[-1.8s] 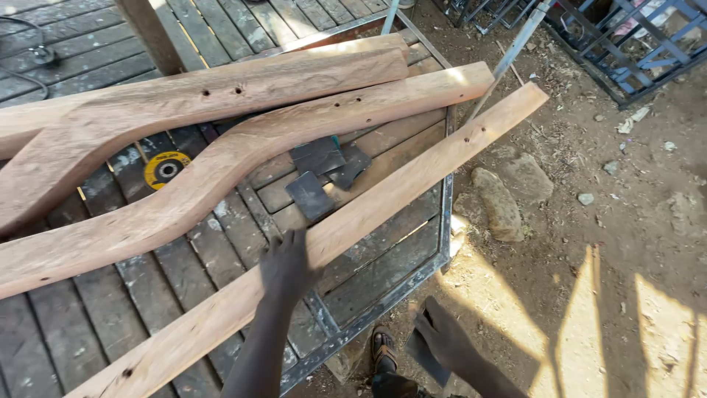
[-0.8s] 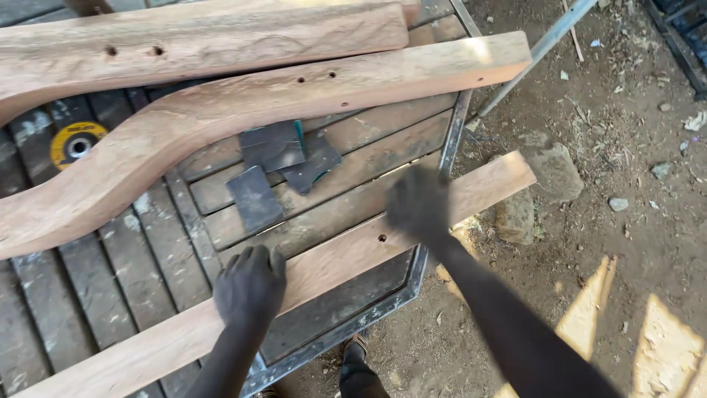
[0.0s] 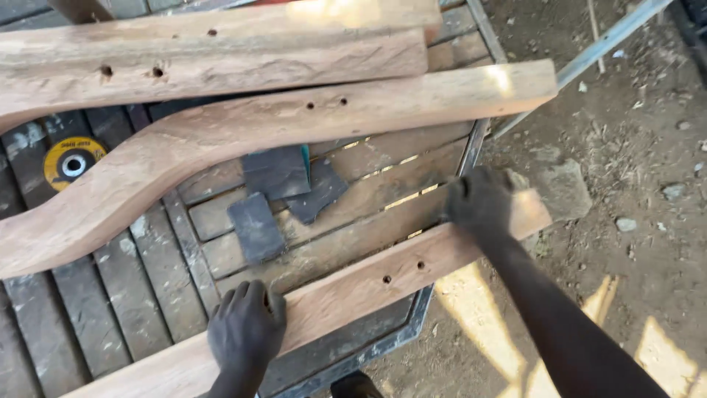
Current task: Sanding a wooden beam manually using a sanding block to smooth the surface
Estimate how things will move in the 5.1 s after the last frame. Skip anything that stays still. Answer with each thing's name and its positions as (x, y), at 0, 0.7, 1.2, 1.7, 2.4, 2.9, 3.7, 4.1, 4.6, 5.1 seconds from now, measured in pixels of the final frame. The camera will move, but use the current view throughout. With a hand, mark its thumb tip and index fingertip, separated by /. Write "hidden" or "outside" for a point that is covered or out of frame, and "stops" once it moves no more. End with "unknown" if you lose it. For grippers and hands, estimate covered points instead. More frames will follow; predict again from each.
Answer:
straight wooden beam: (166, 373) (138, 392) (145, 394) (162, 387) (194, 384) (174, 393) (209, 378) (177, 395) (199, 386) (192, 381)
folded dark sandpaper: (473, 201) (459, 221) (365, 248) (364, 250) (447, 226) (401, 250) (506, 219) (449, 238) (466, 220) (518, 177)
left hand: (272, 295)/(263, 304) (268, 292)/(263, 307) (267, 293)/(264, 308) (276, 290)/(271, 299) (298, 272)/(290, 293) (290, 272)/(287, 293) (291, 276)/(290, 298) (289, 275)/(289, 294) (293, 273)/(291, 293) (293, 270)/(290, 286)
right hand: (456, 182)/(466, 187) (449, 201)/(458, 210) (331, 237)/(354, 235) (336, 236)/(352, 233) (427, 215)/(436, 206) (370, 245)/(385, 233) (483, 212)/(487, 204) (425, 233)/(435, 225) (452, 211)/(459, 198) (486, 173)/(496, 167)

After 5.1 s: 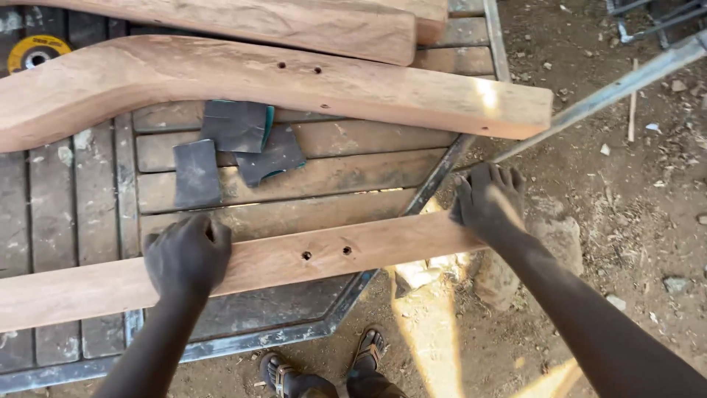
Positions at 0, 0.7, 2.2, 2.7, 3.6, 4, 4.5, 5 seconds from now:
straight wooden beam: (57, 295) (33, 297) (51, 298) (120, 292) (91, 292) (100, 287) (115, 293) (309, 254)
folded dark sandpaper: (479, 201) (488, 203) (498, 219) (502, 226) (493, 216) (427, 191) (476, 213) (478, 222)
left hand: (215, 224)/(209, 239) (212, 224)/(206, 240) (216, 216)/(204, 238) (391, 205)/(359, 220) (385, 208)/(357, 222) (374, 211)/(354, 219) (367, 217)/(354, 213) (283, 240)/(271, 242)
right hand: (449, 188)/(462, 186) (450, 188)/(469, 192) (489, 189)/(496, 198) (494, 195)/(499, 205) (476, 191)/(490, 191) (407, 172)/(421, 173) (457, 198)/(472, 201) (456, 198)/(468, 198)

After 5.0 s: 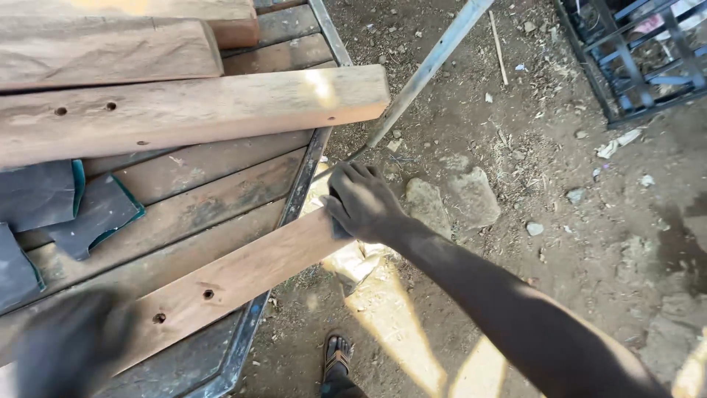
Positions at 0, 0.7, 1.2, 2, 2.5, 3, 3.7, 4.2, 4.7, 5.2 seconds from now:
straight wooden beam: (188, 303) outside outside outside outside outside outside outside outside outside
folded dark sandpaper: (351, 210) (344, 200) (285, 220) (323, 206) (186, 279) (67, 336) (62, 355) (239, 240) outside (61, 319)
left hand: (143, 301)/(134, 307) (94, 315)/(85, 325) (98, 310)/(81, 325) (85, 314)/(79, 322) (25, 348)/(10, 330) outside outside outside outside outside
right hand: (321, 194)/(336, 189) (325, 191)/(329, 193) (255, 214)/(274, 205) (308, 184)/(309, 190) (147, 269)/(167, 245) (39, 339)/(44, 321) (57, 330)/(63, 336) (215, 230)/(221, 220) outside (40, 308)/(49, 295)

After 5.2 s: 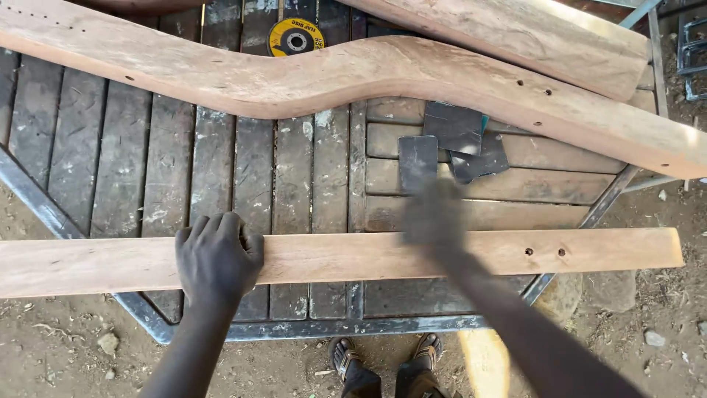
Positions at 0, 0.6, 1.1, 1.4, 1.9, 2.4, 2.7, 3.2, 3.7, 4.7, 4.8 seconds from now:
folded dark sandpaper: (429, 218) (518, 253) (390, 237) (387, 241) (537, 270) (486, 267) (483, 269) (501, 247) (492, 245) (450, 231) (459, 228)
left hand: (247, 233)/(241, 236) (253, 236)/(240, 235) (254, 231)/(240, 235) (250, 227)/(236, 231) (268, 215)/(258, 225) (273, 210)/(265, 226) (268, 210)/(263, 225) (265, 212)/(262, 229) (268, 210)/(262, 227) (269, 212)/(268, 224) (267, 206)/(266, 224)
right hand: (416, 203)/(430, 198) (492, 232)/(499, 228) (363, 214)/(373, 211) (365, 215)/(378, 217) (486, 255)/(508, 265) (473, 279)/(486, 240) (481, 291)/(480, 242) (496, 251)/(527, 224) (495, 240)/(479, 206) (451, 200)/(455, 200) (436, 213)/(448, 208)

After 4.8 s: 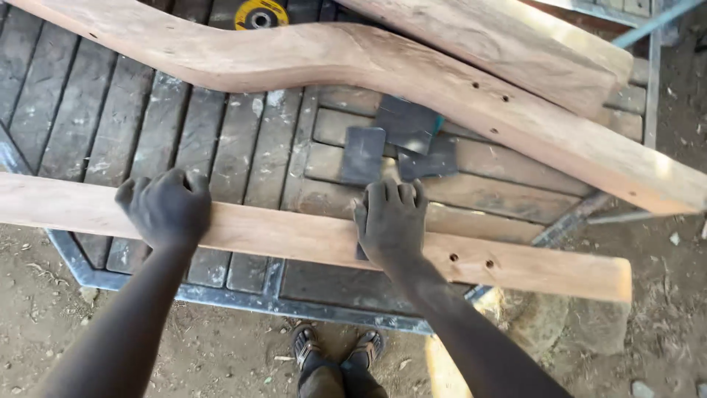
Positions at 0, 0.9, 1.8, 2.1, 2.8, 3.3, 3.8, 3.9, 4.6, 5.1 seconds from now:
straight wooden beam: (210, 224) (203, 234) (188, 233) (182, 233) (173, 226) (156, 227) (158, 231) (153, 226) stops
folded dark sandpaper: (382, 227) (425, 240) (397, 259) (197, 202) (162, 198) (327, 245) (236, 211) (327, 222) (317, 216) (158, 198)
left hand: (189, 179)/(191, 198) (186, 187)/(177, 200) (2, 169)/(13, 198) (22, 169)/(19, 181) (17, 164)/(9, 176) (12, 167)/(7, 175) (3, 168)/(1, 176) (5, 167)/(5, 176) (10, 170)/(6, 177) (8, 172)/(3, 178)
right hand: (360, 208)/(374, 205) (395, 224)/(407, 218) (376, 235)/(384, 230) (182, 173)/(198, 169) (145, 180)/(157, 176) (304, 214)/(320, 221) (215, 183)/(229, 180) (308, 187)/(324, 190) (293, 181)/(311, 182) (148, 166)/(152, 156)

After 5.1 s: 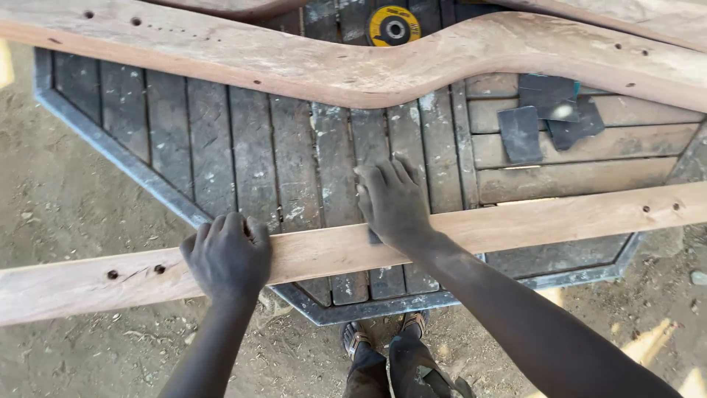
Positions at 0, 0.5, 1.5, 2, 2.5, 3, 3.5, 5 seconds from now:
folded dark sandpaper: (388, 212) (444, 206) (359, 212) (468, 309) (441, 371) (478, 366) (687, 244) (561, 254)
left hand: (257, 225)/(248, 232) (256, 219)/(248, 230) (252, 220)/(247, 232) (257, 221)/(247, 229) (383, 226)/(365, 223) (375, 214)/(358, 218) stops
right hand: (366, 186)/(370, 175) (441, 179)/(440, 166) (332, 195)/(331, 177) (494, 271)/(483, 276) (454, 347)/(453, 310) (490, 370)/(501, 334) (677, 250)/(693, 233) (549, 274)/(546, 253)

